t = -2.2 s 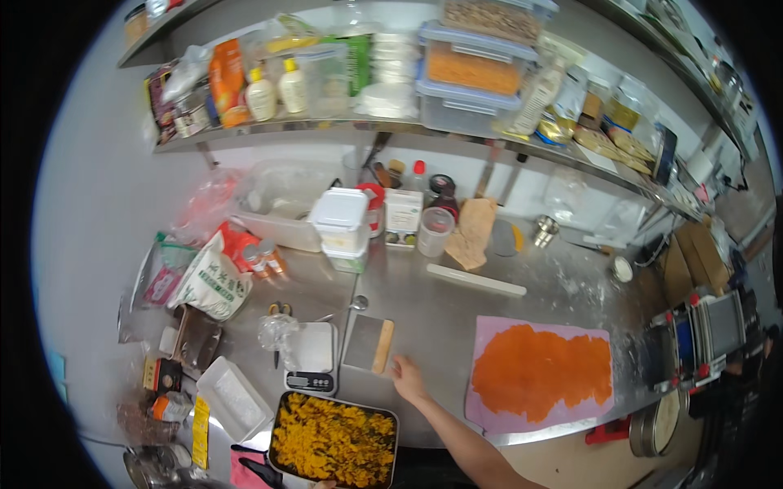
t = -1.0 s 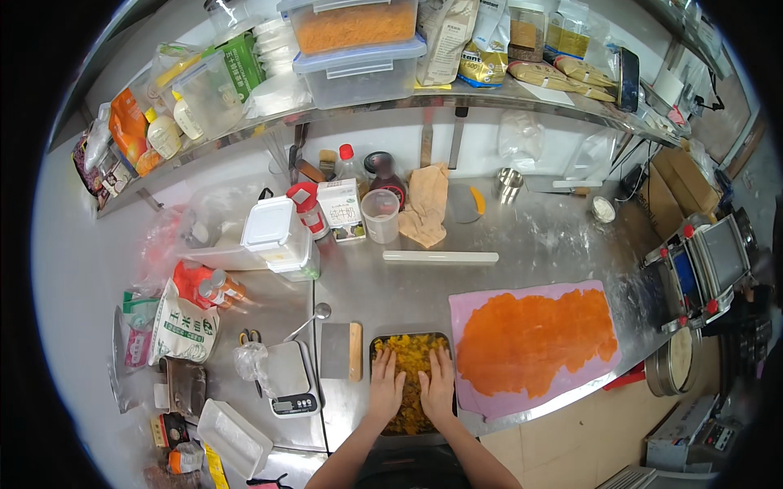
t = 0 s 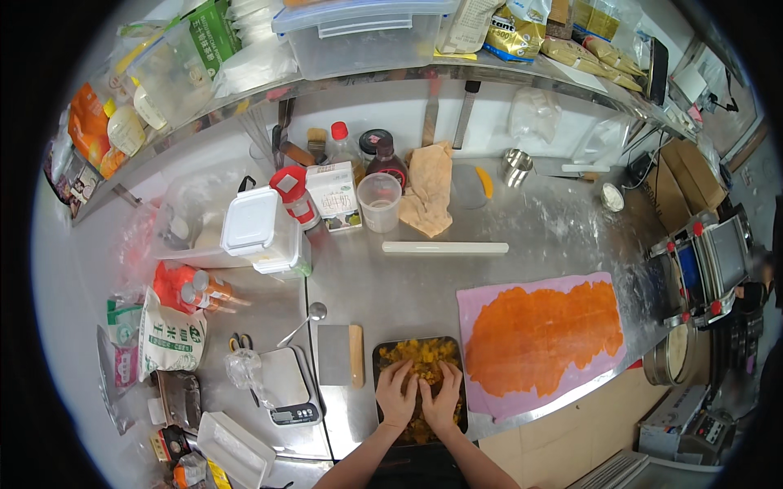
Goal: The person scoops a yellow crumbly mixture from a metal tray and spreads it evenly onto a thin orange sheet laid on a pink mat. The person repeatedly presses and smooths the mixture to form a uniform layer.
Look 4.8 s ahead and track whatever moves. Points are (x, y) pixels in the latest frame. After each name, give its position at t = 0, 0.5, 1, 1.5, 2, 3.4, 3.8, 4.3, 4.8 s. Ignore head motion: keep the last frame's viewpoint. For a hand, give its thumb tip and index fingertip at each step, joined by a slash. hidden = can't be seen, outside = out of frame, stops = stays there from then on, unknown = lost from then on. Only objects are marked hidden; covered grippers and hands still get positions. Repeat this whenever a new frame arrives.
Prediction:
lump of yellow mixture: hidden (418, 372) (418, 371) (418, 379) (412, 385) (405, 390) (405, 398) (414, 389) (405, 401)
left hand: (414, 374)/(410, 360) (410, 371)/(411, 358) (412, 372)/(411, 360) (406, 364)/(408, 363) (398, 360)/(401, 359) (388, 367)/(408, 365) (388, 371)/(414, 366) (393, 363)/(417, 361) (395, 367)/(427, 366)
right hand: (423, 379)/(438, 359) (415, 376)/(418, 361) (420, 376)/(424, 360) (423, 367)/(423, 357) (412, 377)/(413, 366) (411, 382)/(412, 363) (394, 403)/(400, 391) (423, 371)/(420, 371) (389, 406)/(399, 387)

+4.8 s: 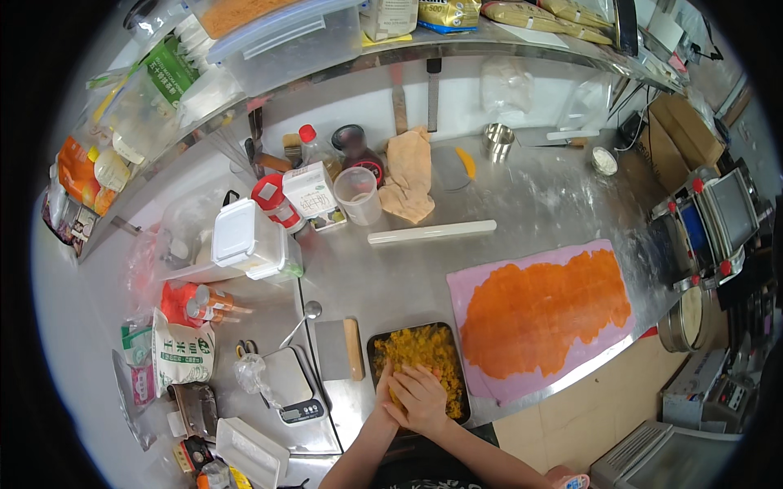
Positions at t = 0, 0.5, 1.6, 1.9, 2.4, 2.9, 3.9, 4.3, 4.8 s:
metal tray of yellow crumbly mixture: (417, 378) (417, 378) (417, 378) (417, 378) (415, 379) (399, 380) stops
lump of yellow mixture: (401, 391) (405, 381) (406, 382) (403, 391) (434, 377) (427, 387) (433, 365) (489, 339) (486, 342)
left hand: (390, 359)/(422, 355) (385, 358)/(413, 358) (380, 359)/(410, 352) (379, 368)/(413, 364) (394, 372)/(401, 367) (372, 377)/(373, 366) (416, 359)/(425, 353) (492, 348)/(476, 333) (495, 361)/(463, 345)
right hand: (385, 397)/(392, 378) (405, 368)/(402, 366) (410, 368)/(414, 355) (388, 390)/(398, 373) (447, 351)/(437, 361) (444, 358)/(429, 365) (437, 364)/(437, 347) (494, 350)/(487, 316) (495, 356)/(482, 324)

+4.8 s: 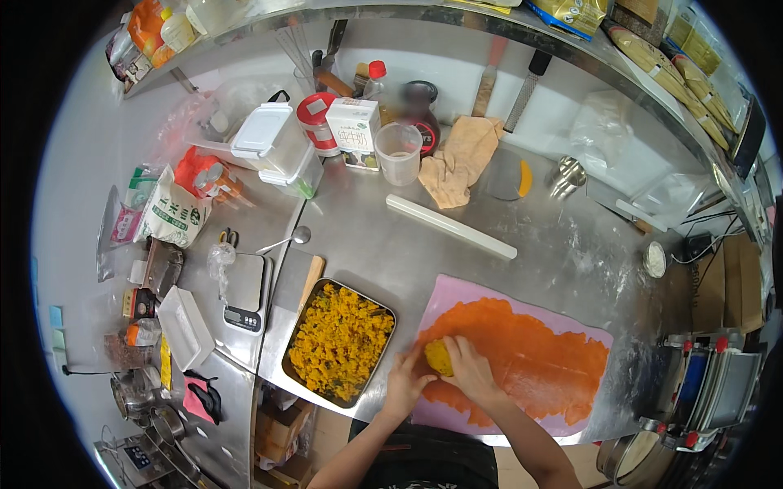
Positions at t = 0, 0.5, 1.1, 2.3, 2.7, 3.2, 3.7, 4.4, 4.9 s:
lump of yellow mixture: (440, 357) (458, 360) stops
left hand: (437, 378)/(419, 346) (447, 369)/(455, 341) (458, 386)/(452, 345) (467, 394)/(472, 343) (476, 390)/(483, 349) (453, 389)/(461, 344) (459, 398)/(464, 351) (442, 381)/(447, 328) (468, 388)/(469, 336)
right hand: (441, 375)/(447, 338) (462, 370)/(465, 339) (476, 375)/(474, 347) (486, 382)/(484, 350) (501, 382)/(501, 357) (466, 394)/(472, 369) (474, 396)/(477, 368) (475, 378)/(484, 354) (485, 348)/(499, 330)

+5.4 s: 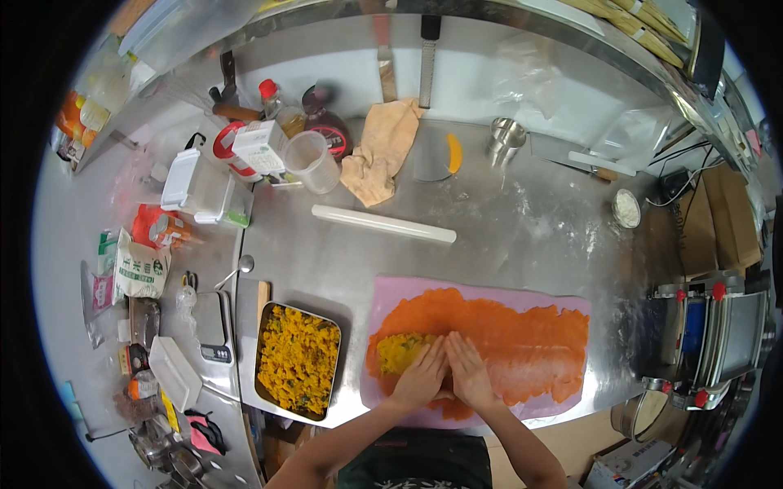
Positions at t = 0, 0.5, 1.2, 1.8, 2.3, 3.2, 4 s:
left hand: (450, 383)/(448, 344) (431, 384)/(423, 337) (406, 394)/(388, 346) (397, 386)/(386, 335) (417, 391)/(405, 330) (417, 409)/(406, 361) (402, 393)/(395, 354)
right hand: (454, 365)/(449, 341) (439, 369)/(438, 344) (401, 381)/(405, 352) (400, 377)/(395, 345) (438, 359)/(431, 331) (432, 392)/(441, 364) (434, 375)/(438, 350)

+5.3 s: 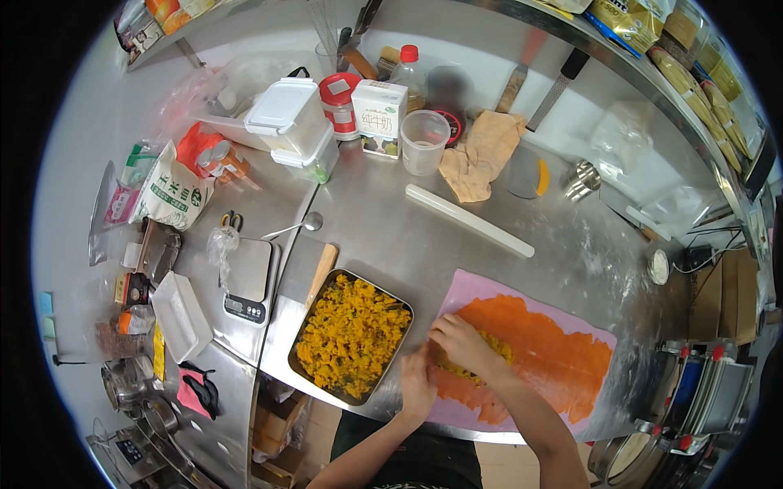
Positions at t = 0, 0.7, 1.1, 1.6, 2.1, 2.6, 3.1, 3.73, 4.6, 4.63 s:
left hand: (430, 365)/(427, 342) (429, 354)/(424, 340) (428, 358)/(425, 341) (431, 361)/(431, 349) (436, 357)/(431, 353) (441, 377)/(439, 353) (467, 382)/(443, 344) (486, 387)/(468, 347) (462, 404)/(456, 368) (460, 402)/(456, 368)
right hand: (443, 343)/(436, 337) (441, 339)/(437, 337) (442, 342)/(437, 340) (444, 351)/(439, 346) (442, 350)/(441, 348) (458, 359)/(444, 346) (462, 349)/(450, 332) (488, 382)/(492, 355) (484, 388)/(495, 366) (486, 388)/(497, 366)

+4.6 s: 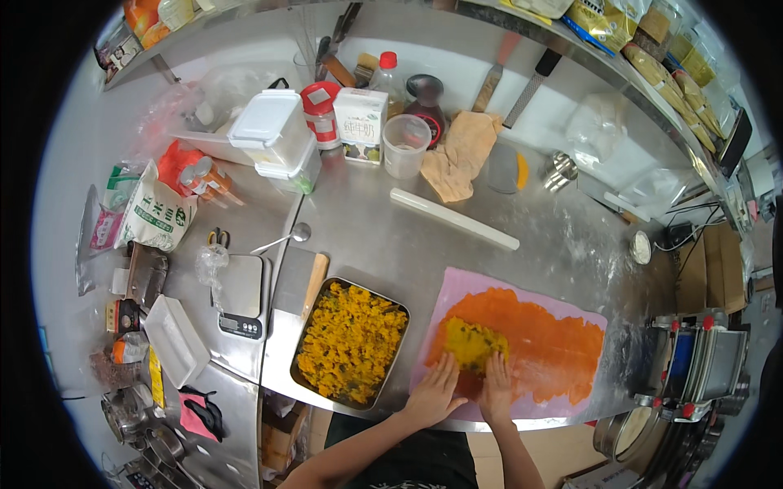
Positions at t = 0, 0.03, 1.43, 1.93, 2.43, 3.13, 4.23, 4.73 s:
lump of yellow mixture: hidden hidden (361, 349) (351, 352) (348, 352) (337, 351) (339, 353) (346, 356)
left hand: (465, 398)/(456, 364) (464, 396)/(455, 364) (352, 346)/(352, 329) (331, 329)/(348, 326) (330, 328)/(346, 332) (323, 315)/(351, 318) (328, 322)/(360, 329) (333, 325)/(359, 331)
right hand: (485, 381)/(493, 358) (486, 380)/(495, 358) (367, 349)/(383, 338) (349, 349)/(364, 338) (341, 346)/(352, 338) (347, 340)/(354, 326) (334, 350)/(347, 333) (337, 345)/(343, 343)

